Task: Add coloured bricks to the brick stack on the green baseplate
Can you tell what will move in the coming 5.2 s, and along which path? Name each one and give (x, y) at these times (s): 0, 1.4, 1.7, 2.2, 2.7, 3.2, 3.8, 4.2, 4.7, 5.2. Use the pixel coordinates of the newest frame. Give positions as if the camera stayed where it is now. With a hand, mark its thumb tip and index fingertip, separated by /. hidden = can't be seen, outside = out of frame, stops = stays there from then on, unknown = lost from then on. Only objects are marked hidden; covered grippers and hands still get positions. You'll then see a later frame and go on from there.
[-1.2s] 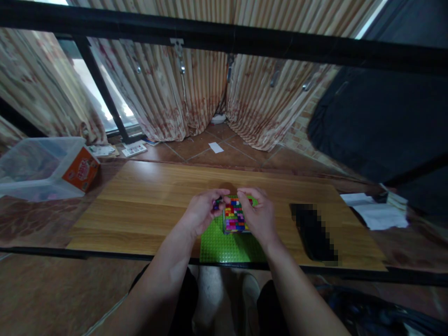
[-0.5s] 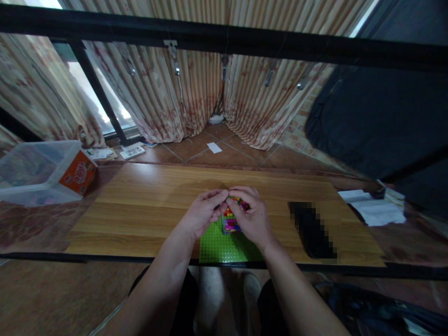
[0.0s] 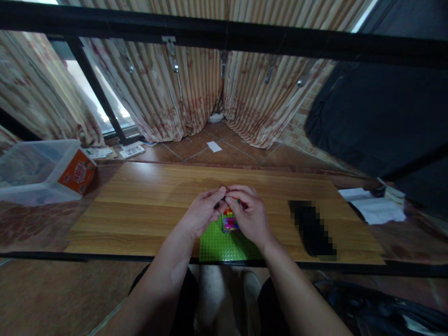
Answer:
small magenta brick: hidden hidden hidden (240, 192) (251, 199) stops
bunch of small coloured bricks: (219, 203) (218, 207) (216, 206) (213, 203) (211, 200) (212, 202) (214, 202) (215, 203) (215, 200) (210, 201)
left hand: (230, 188)/(226, 202) (231, 190)/(225, 208) (232, 191)/(226, 207) (227, 189)/(228, 200) (213, 197)/(216, 190) (214, 193)/(218, 188) (217, 193)/(220, 190) (219, 193)/(222, 190) (218, 190)/(223, 189) (217, 194)/(220, 188)
right hand: (229, 199)/(223, 198) (229, 199)/(224, 200) (230, 198)/(225, 198) (245, 194)/(241, 194) (255, 200)/(254, 201) (252, 204)/(250, 204) (249, 202)/(252, 198) (247, 203)/(249, 199) (248, 203)/(249, 200) (278, 195)/(279, 193)

